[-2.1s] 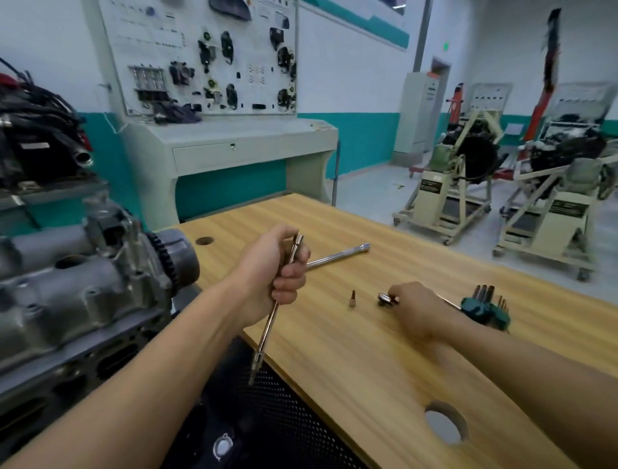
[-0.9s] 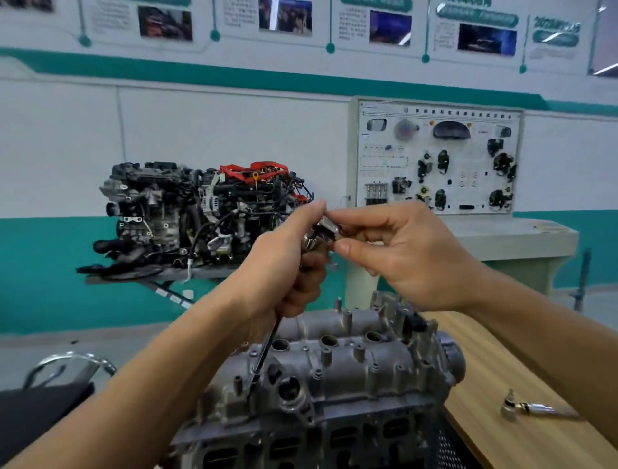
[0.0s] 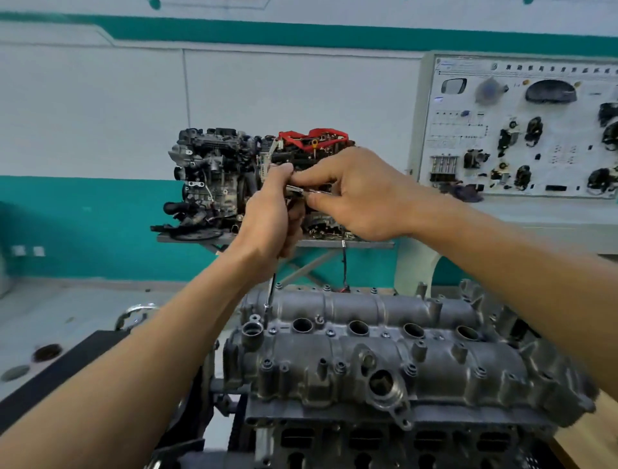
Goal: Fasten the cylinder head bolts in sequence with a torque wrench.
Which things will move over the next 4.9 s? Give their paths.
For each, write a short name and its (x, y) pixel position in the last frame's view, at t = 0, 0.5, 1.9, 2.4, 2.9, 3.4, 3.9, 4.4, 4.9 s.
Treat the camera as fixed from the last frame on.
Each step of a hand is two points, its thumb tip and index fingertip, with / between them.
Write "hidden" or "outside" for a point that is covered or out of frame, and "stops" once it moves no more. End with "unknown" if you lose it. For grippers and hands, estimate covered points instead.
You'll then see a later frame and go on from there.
red-handled ratchet wrench: (307, 192) (329, 201) (327, 201) (332, 209) (341, 181) (401, 202) (402, 211) (388, 216) (456, 199)
chrome extension bar: (277, 256) (274, 252) (281, 264) (275, 264) (277, 245) (343, 263) (343, 266) (337, 267) (390, 258)
small bit socket: (267, 315) (270, 313) (275, 320) (275, 321) (275, 304) (339, 319) (339, 321) (338, 320) (388, 318)
left hand: (288, 167)/(287, 214) (277, 190)/(270, 218) (288, 195)/(280, 225) (278, 192)/(264, 224) (286, 161)/(277, 200) (351, 186)/(345, 222) (351, 194)/(353, 231) (339, 195)/(339, 230) (395, 183)/(396, 222)
right hand: (312, 195)/(289, 197) (312, 204)/(324, 219) (339, 202)/(323, 195) (340, 202)/(340, 214) (351, 179)/(337, 180) (411, 196)/(394, 198) (413, 207)/(398, 211) (395, 212)/(396, 230) (468, 196)/(454, 193)

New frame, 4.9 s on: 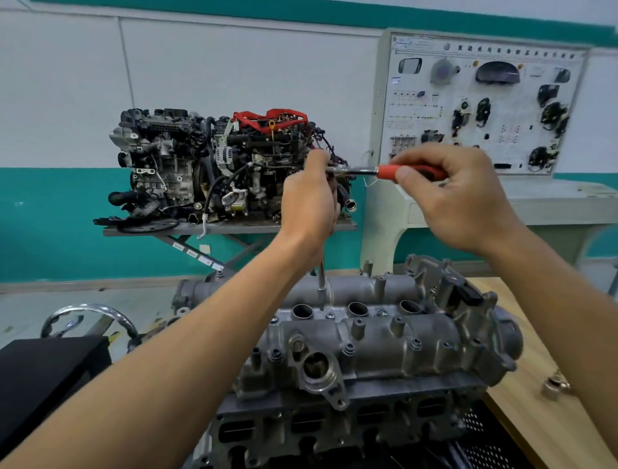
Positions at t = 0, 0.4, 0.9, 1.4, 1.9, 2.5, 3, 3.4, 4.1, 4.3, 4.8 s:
red-handled ratchet wrench: (384, 172) (400, 188) (395, 187) (385, 203) (399, 188) (405, 192) (468, 175) (469, 197) (478, 202) (479, 211) (489, 208)
chrome extension bar: (322, 237) (339, 248) (342, 249) (339, 251) (343, 250) (338, 250) (396, 238) (398, 251) (398, 249) (400, 250) (407, 256)
small bit socket: (322, 299) (336, 303) (335, 304) (334, 304) (336, 308) (335, 305) (390, 290) (392, 300) (393, 299) (393, 301) (395, 304)
left hand: (326, 158)/(323, 198) (344, 175)/(338, 203) (360, 176)/(353, 216) (344, 174)/(366, 206) (347, 180)/(345, 210) (344, 174)/(342, 204) (409, 159)/(405, 188) (408, 180)/(402, 206) (409, 179)/(401, 206) (411, 180)/(406, 211) (427, 185)/(413, 211)
right hand: (396, 169)/(382, 166) (411, 187)/(399, 179) (404, 189)/(386, 179) (381, 207)/(383, 221) (413, 187)/(403, 180) (425, 187)/(425, 187) (488, 172)/(486, 169) (487, 192)/(487, 190) (494, 196)/(505, 202) (502, 201)/(505, 221) (519, 200)/(514, 211)

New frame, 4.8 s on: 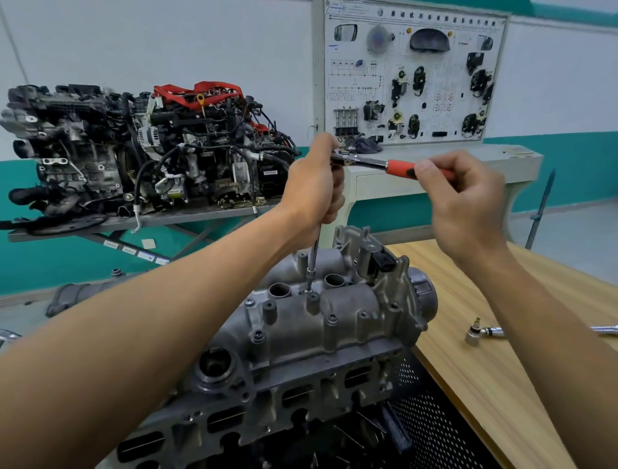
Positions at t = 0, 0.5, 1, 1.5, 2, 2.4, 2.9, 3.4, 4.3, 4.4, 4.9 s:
red-handled ratchet wrench: (394, 167) (360, 154) (474, 48) outside (491, 202) (512, 289) (507, 312) outside outside outside outside
chrome extension bar: (319, 227) (307, 214) (409, 186) (505, 269) (408, 279) (406, 253) (422, 260) (616, 253) outside outside outside
small bit socket: (310, 279) (308, 276) hidden hidden hidden hidden hidden (516, 249) (584, 383) stops
small bit socket: hidden hidden hidden (616, 407) (616, 407) (616, 407) (616, 407) (616, 407) (616, 407) (616, 407) outside
left hand: (334, 147)/(318, 176) (307, 140)/(304, 166) (395, 79)/(386, 109) (537, 156)/(545, 201) (471, 160)/(488, 222) (318, 262)/(279, 267) (313, 244)/(289, 263) (507, 226)/(499, 244) (576, 388)/(573, 386) (579, 392)/(576, 381) outside
right hand: (421, 156)/(416, 168) (380, 159)/(388, 153) (473, 240)/(441, 235) outside/(593, 210) (440, 196)/(439, 212) (458, 199)/(478, 247) (473, 216)/(486, 266) outside outside outside outside

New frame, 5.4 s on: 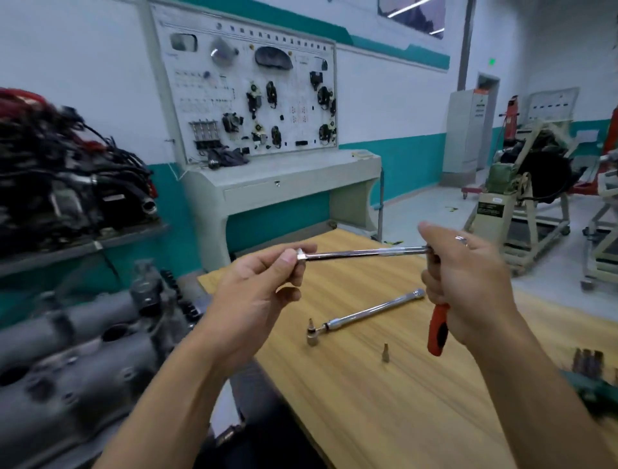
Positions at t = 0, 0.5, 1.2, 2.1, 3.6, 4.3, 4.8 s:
red-handled ratchet wrench: (440, 309) (273, 264) outside outside outside outside outside
chrome extension bar: (372, 252) (125, 197) outside outside outside outside outside
small bit socket: (298, 256) outside outside outside outside outside outside
left hand: (291, 257)/(317, 249) outside outside outside outside outside outside
right hand: (423, 221)/(436, 253) (222, 145)/(250, 190) outside outside outside outside outside

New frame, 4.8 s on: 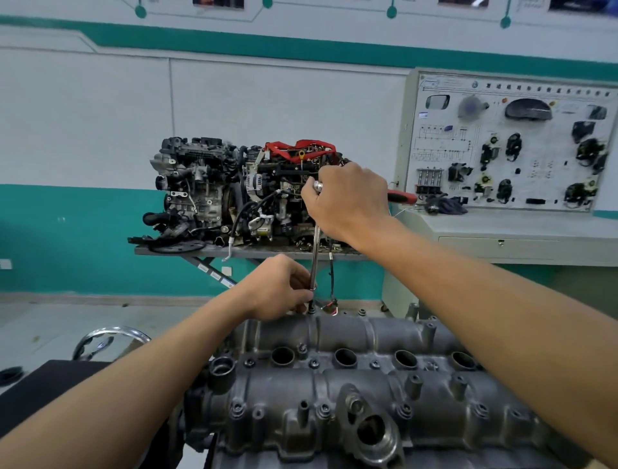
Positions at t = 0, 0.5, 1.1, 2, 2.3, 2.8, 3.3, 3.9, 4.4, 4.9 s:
red-handled ratchet wrench: (367, 192) (347, 192) (323, 191) (322, 193) (361, 191) (349, 189) (371, 151) (420, 191) (428, 192) (391, 197)
chrome extension bar: (316, 244) (323, 238) (316, 246) (316, 242) (319, 245) (318, 244) (343, 222) (371, 244) (375, 243) (376, 246)
small bit socket: (311, 304) (314, 299) (314, 300) (314, 299) (314, 306) (313, 304) (350, 290) (365, 306) stops
left hand: (311, 292)/(312, 294) (334, 261)/(320, 273) (323, 236)/(324, 249) (326, 244)/(325, 256) (326, 278)/(323, 284) (318, 292)/(318, 287) (349, 276)/(347, 266) (370, 291)/(368, 282) (370, 289)/(370, 282) (370, 297)/(370, 289)
right hand: (308, 177)/(328, 200) (335, 202)/(335, 205) (310, 177)/(308, 191) (304, 180)/(311, 199) (307, 177)/(330, 205) (306, 180)/(336, 200) (322, 143)/(350, 167) (370, 180)/(391, 202) (374, 178)/(395, 198) (371, 188)/(382, 203)

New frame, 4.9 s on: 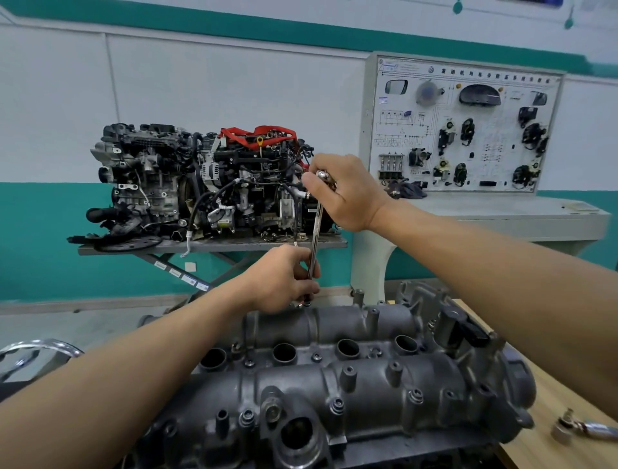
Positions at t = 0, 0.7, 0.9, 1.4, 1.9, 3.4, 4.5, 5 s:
red-handled ratchet wrench: (328, 179) (324, 177) (316, 177) (374, 183) (357, 180) (364, 180) (321, 174) (365, 180)
left hand: (314, 286)/(313, 278) (316, 267)/(316, 269) (315, 264)/(314, 268) (316, 265)/(318, 268) (317, 282)/(312, 279) (316, 280)/(315, 268) (314, 287)/(304, 296) (315, 287)/(311, 296)
right hand: (306, 169)/(320, 186) (306, 174)/(312, 180) (299, 175)/(314, 177) (315, 180)/(321, 185) (301, 169)/(324, 182) (308, 166)/(323, 178) (304, 167)/(320, 181) (309, 168)/(323, 178)

